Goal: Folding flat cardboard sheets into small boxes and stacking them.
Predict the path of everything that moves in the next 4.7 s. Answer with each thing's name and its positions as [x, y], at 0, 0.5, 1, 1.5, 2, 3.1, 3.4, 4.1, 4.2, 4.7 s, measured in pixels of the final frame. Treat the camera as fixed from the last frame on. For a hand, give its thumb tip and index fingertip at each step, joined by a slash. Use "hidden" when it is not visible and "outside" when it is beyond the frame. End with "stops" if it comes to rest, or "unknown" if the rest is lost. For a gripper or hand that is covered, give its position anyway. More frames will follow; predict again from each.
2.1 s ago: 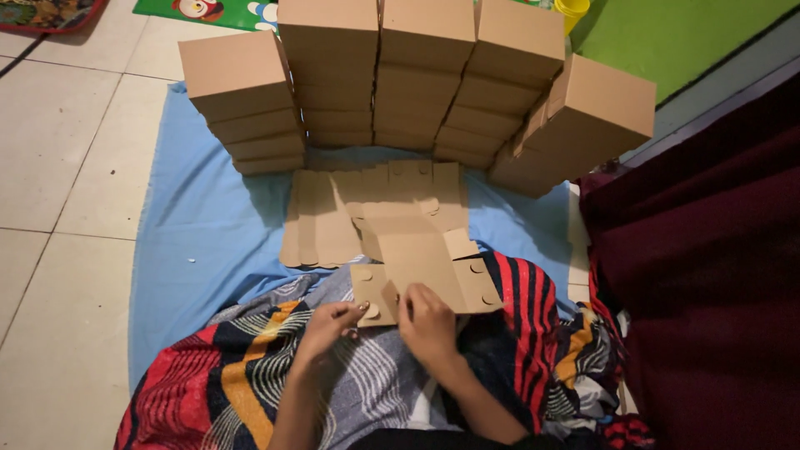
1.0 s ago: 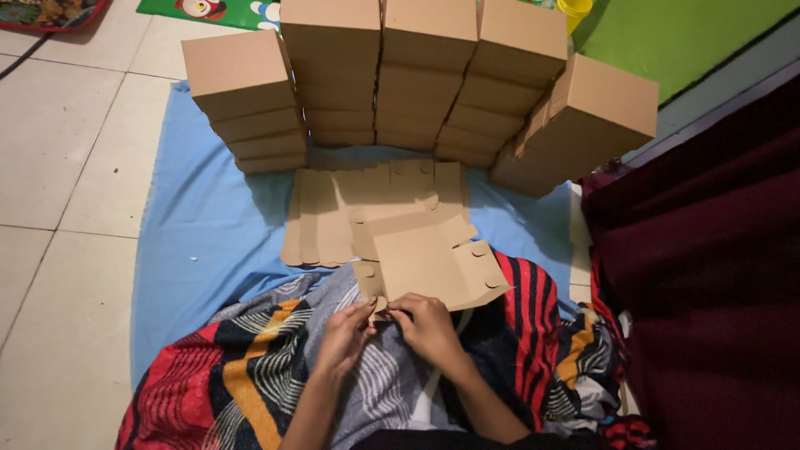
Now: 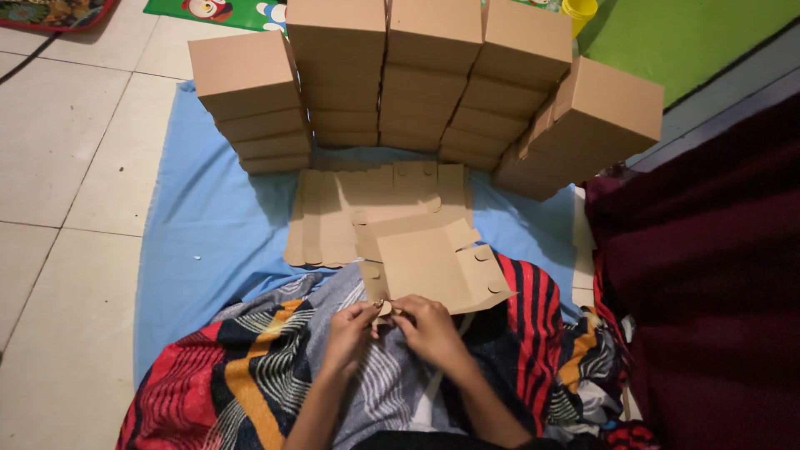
left hand: [376, 309]/[382, 309] [380, 308]/[386, 308] [386, 308]/[385, 317] [389, 310]/[388, 314] [382, 310]/[389, 309] [384, 310]/[384, 314] [383, 311]/[383, 313] [388, 316]/[387, 317] [390, 320]/[390, 320] [397, 306]/[381, 288]
right hand: [400, 319]/[392, 306] [406, 320]/[395, 301] [406, 321]/[395, 296] [404, 315]/[406, 319] [409, 311]/[406, 311] [406, 308]/[412, 318] [406, 307]/[411, 318] [405, 307]/[409, 312] [405, 308]/[408, 305] [413, 304]/[403, 303]

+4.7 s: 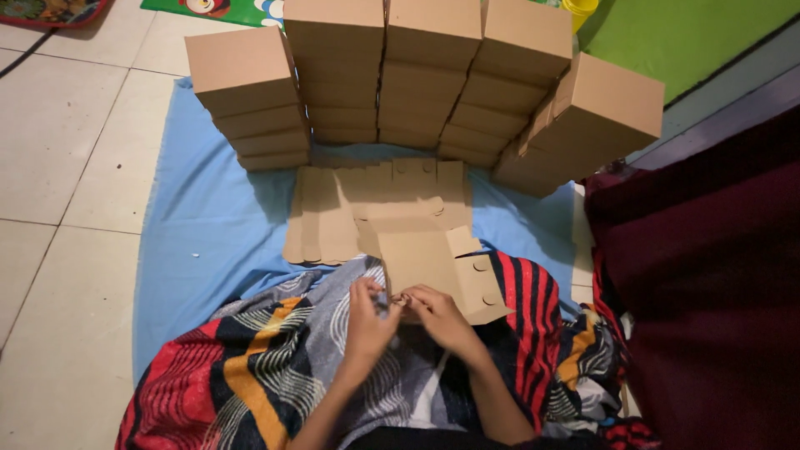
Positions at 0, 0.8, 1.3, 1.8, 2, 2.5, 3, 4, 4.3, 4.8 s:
brown cardboard box blank: [422, 262] [412, 284] [406, 279] [407, 279] [408, 277] [411, 278] [410, 279] [408, 289] [408, 287] [402, 289]
left hand: [395, 305]/[379, 287] [364, 307]/[360, 283] [446, 331]/[441, 311] [458, 338]/[454, 329] [453, 338]/[452, 327] [451, 340]/[449, 323] [442, 340]/[446, 317] [478, 274]/[454, 259] [479, 280]/[457, 252] [450, 260]/[447, 247]
right hand: [412, 303]/[402, 302] [467, 313]/[461, 304] [466, 326]/[455, 318] [469, 330]/[461, 324] [463, 331]/[457, 325] [462, 335]/[455, 326] [461, 337]/[456, 328] [447, 317]/[451, 284] [451, 312]/[448, 297] [452, 312]/[455, 294]

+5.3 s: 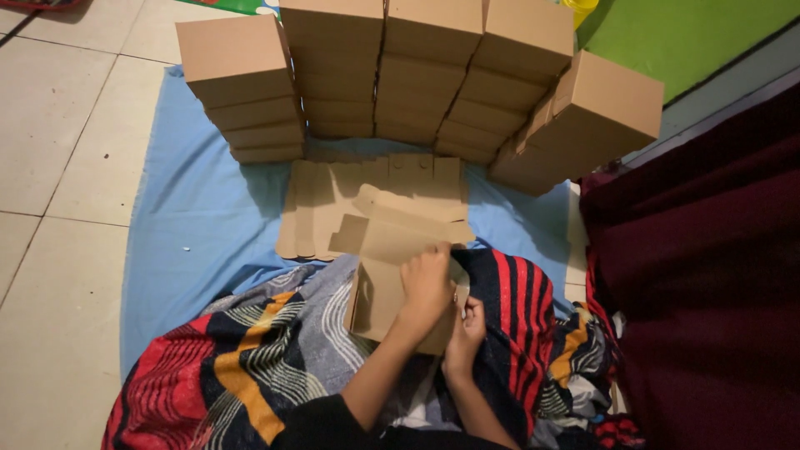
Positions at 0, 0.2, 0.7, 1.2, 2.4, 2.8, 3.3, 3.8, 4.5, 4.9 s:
brown cardboard box blank: [398, 278] [397, 277] [410, 266] [409, 269] [401, 268] [401, 266] [495, 268] [491, 286] [500, 272] [490, 285]
left hand: [444, 280]/[443, 253] [442, 274]/[441, 259] [449, 288]/[446, 289] [444, 296]/[439, 295] [445, 305]/[442, 301] [433, 296]/[427, 289] [446, 259]/[434, 251] [447, 279]/[446, 266] [447, 286]/[447, 271] [447, 290]/[447, 274]
right hand: [455, 306]/[456, 299] [452, 308]/[457, 298] [453, 307]/[452, 301] [456, 300]/[450, 295] [450, 289]/[448, 284] [449, 289]/[451, 284] [528, 296]/[540, 289] [533, 286]/[545, 276] [440, 266]/[447, 256] [470, 249]/[474, 243]

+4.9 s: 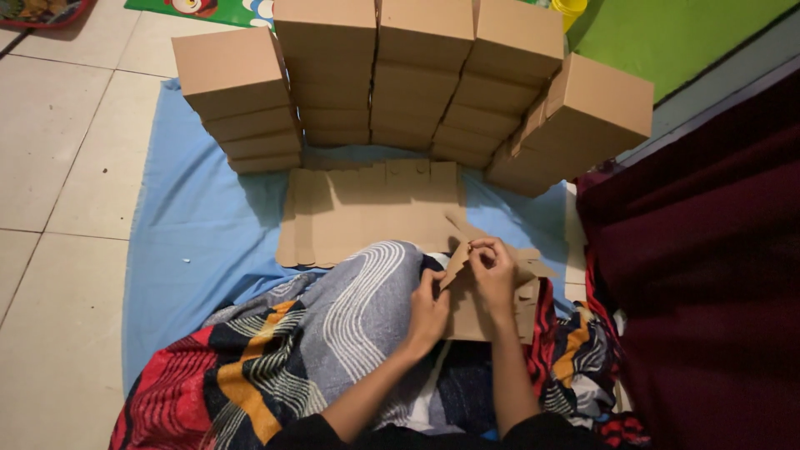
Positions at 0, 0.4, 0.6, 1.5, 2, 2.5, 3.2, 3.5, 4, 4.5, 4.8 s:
brown cardboard box blank: [490, 288] [481, 287] [471, 287] [480, 278] [476, 266] stops
left hand: [447, 294]/[447, 278] [437, 293]/[437, 277] [423, 287]/[422, 272] [426, 277]/[420, 282] [426, 270]/[426, 268] [427, 269]/[425, 269] [424, 273]/[423, 273] [427, 272]/[425, 271] [432, 276]/[426, 275] [434, 280]/[425, 277] [438, 280]/[429, 274]
right hand: [469, 253]/[472, 246] [468, 255]/[470, 245] [460, 256]/[464, 243] [444, 272]/[440, 263] [444, 278]/[442, 273] [446, 276]/[442, 276] [446, 275]/[442, 276] [439, 275]/[443, 270] [437, 277]/[443, 270] [436, 280]/[442, 277] [442, 281]/[443, 281]

